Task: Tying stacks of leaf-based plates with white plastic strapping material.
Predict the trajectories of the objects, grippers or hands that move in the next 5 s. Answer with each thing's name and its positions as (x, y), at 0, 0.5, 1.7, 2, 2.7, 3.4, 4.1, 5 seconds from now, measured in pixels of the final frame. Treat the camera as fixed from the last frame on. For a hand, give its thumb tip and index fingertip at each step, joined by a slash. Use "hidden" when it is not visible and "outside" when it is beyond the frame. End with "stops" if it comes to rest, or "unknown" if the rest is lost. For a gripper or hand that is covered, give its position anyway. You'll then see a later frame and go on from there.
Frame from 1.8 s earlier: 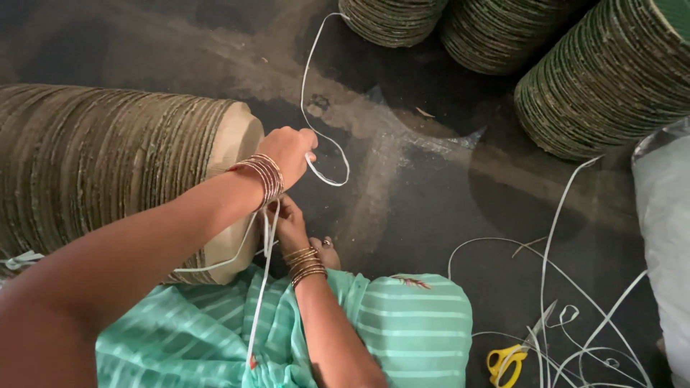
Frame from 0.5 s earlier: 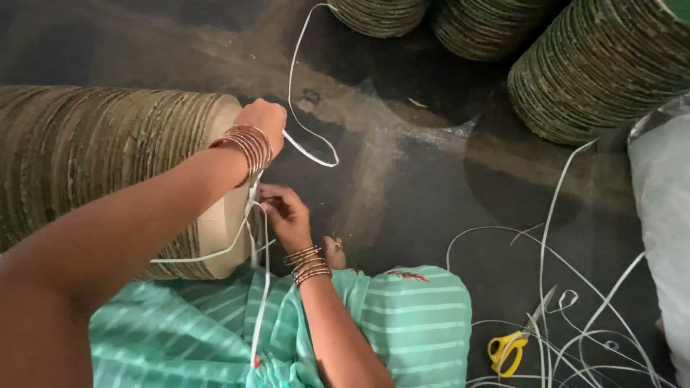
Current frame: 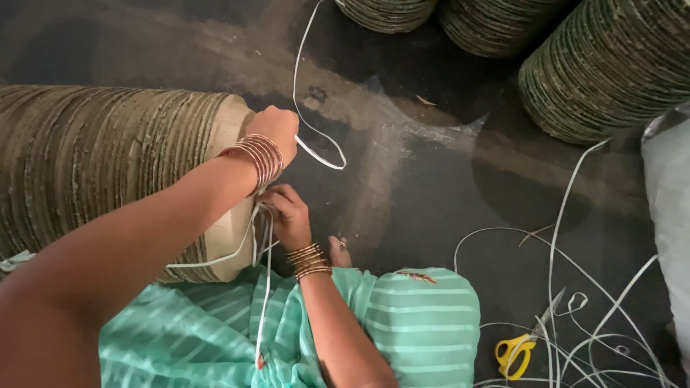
stack of green leaf plates: (124, 175) (124, 175) (124, 175) (93, 217) (200, 196) (237, 72) (31, 202) (31, 202)
white plastic strap: (298, 141) (294, 141) (211, 112) (175, 141) (94, 209) (333, 66) (308, 104) (284, 212)
left hand: (287, 137)/(290, 133) (291, 137)/(291, 134) (67, 45)/(45, 41) unknown
right hand: (265, 205)/(260, 196) (321, 209)/(318, 203) (265, 236)/(258, 224) (269, 257)/(269, 232) (306, 268)/(313, 236) (313, 224)/(307, 219) (277, 281)/(272, 286) (310, 244)/(308, 263)

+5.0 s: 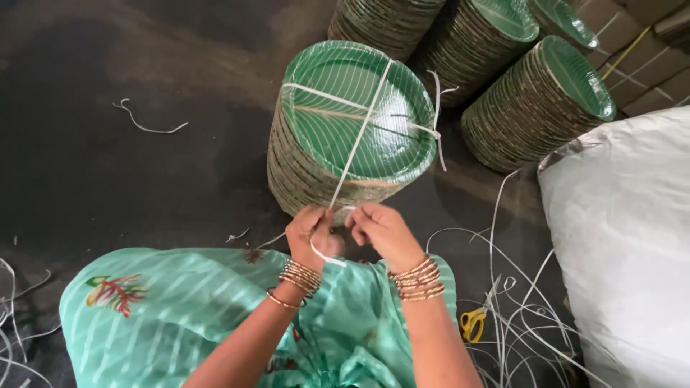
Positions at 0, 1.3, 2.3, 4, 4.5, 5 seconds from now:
white plastic strap: (339, 190) (357, 192) (373, 192) (359, 126) (382, 167) (349, 170)
left hand: (330, 216)/(331, 214) (343, 233)/(347, 237) (353, 272)/(350, 267) unknown
right hand: (356, 212)/(351, 227) (410, 139)/(434, 119) (377, 67)/(370, 69) (369, 128)/(365, 115) (381, 111)/(382, 110) (359, 139)/(356, 125)

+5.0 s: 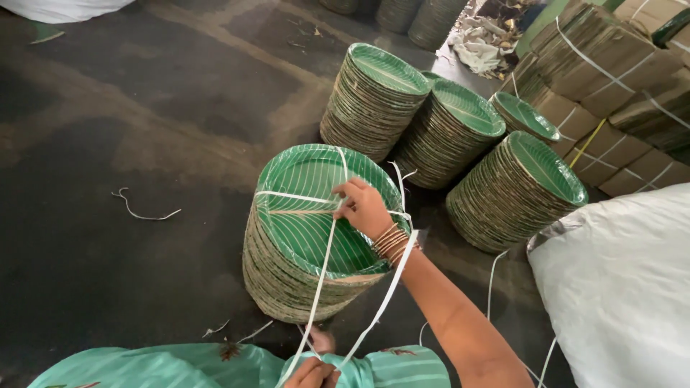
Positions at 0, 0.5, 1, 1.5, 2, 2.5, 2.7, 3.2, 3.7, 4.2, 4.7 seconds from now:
white plastic strap: (330, 239) (337, 199) (337, 191) (345, 245) (326, 239) (320, 204) (315, 203) (318, 200) (317, 191) (312, 237) (319, 230)
left hand: (336, 371)/(329, 368) (337, 369)/(331, 373) (331, 364)/(326, 365) (330, 307)/(325, 305) (317, 232)/(315, 230) (322, 221)/(321, 223) (317, 212)/(316, 217) (320, 208)/(309, 219) (318, 198)/(309, 193) (301, 265)/(305, 259) (306, 279)/(308, 277)
right hand: (338, 209)/(334, 196) (342, 204)/(342, 193) (338, 201)/(348, 192) (346, 265)/(348, 262) (329, 291)/(319, 297) (296, 299)/(292, 293) (322, 300)/(323, 284) (278, 287)/(293, 260) (301, 378)/(296, 376) (308, 321)/(303, 321) (311, 252)/(308, 250)

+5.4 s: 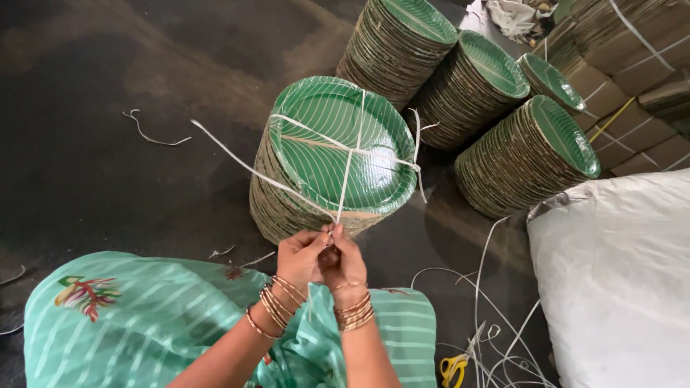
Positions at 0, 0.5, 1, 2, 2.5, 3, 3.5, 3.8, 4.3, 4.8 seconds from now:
white plastic strap: (342, 202) (338, 203) (338, 207) (327, 212) (328, 221) (340, 223) (335, 202) (336, 201) (351, 184) (344, 162)
left hand: (325, 236)/(327, 241) (321, 237)/(325, 247) (318, 243)/(322, 248) (307, 247)/(315, 257) (319, 249)/(317, 249) (315, 253)/(311, 255) (312, 251)/(311, 251) (325, 248)/(320, 251) (344, 189)/(348, 190) (342, 179)/(347, 183)
right hand: (337, 227)/(327, 229) (339, 228)/(328, 232) (326, 238)/(315, 233) (320, 233)/(314, 235) (382, 287)/(382, 285) (362, 161)/(358, 165) (327, 253)/(321, 230) (326, 244)/(324, 231) (347, 213)/(343, 215) (332, 243)/(329, 254)

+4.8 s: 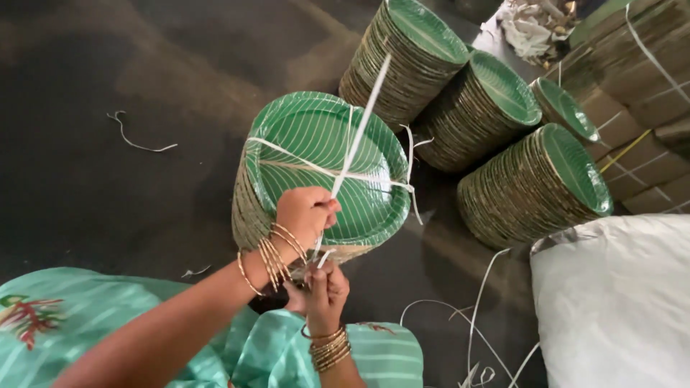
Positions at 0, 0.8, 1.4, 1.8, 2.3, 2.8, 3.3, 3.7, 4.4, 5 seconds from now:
white plastic strap: (336, 189) (323, 244) (319, 244) (317, 236) (316, 243) (314, 247) (309, 249) (312, 253) (316, 251) (318, 252)
left hand: (332, 207)/(337, 212) (309, 270)/(313, 273) (344, 195)/(347, 206) (300, 245)/(301, 244) (312, 263)/(298, 270) (312, 269)/(297, 281) (305, 269)/(297, 277) (306, 266)/(294, 273) (310, 267)/(294, 271) (305, 271)/(295, 267)
right hand: (318, 272)/(315, 284) (343, 228)/(343, 241) (319, 290)/(313, 303) (341, 264)/(339, 279) (318, 210)/(317, 210) (319, 220)/(328, 208) (325, 245)/(307, 233) (325, 246)/(320, 237) (331, 249)/(323, 241) (326, 282)/(324, 289)

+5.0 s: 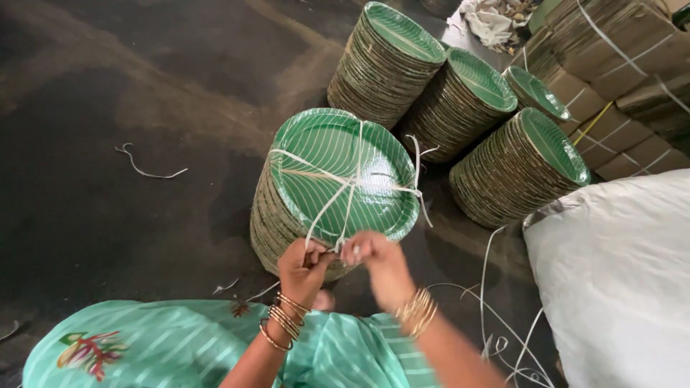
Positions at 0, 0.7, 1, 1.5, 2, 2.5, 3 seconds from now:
white plastic strap: (342, 235) (334, 243) (329, 243) (331, 239) (324, 235) (323, 241) (323, 243)
left hand: (330, 256)/(320, 253) (290, 295)/(294, 286) (294, 260)/(271, 239) (318, 271)/(315, 264) (314, 264)/(308, 263) (309, 263)/(302, 266) (303, 258)/(304, 259)
right hand: (355, 260)/(355, 266) (323, 293)/(324, 296) (315, 282)/(313, 283) (321, 292)/(325, 286) (336, 256)/(330, 239) (312, 268)/(316, 257) (347, 306)/(348, 303)

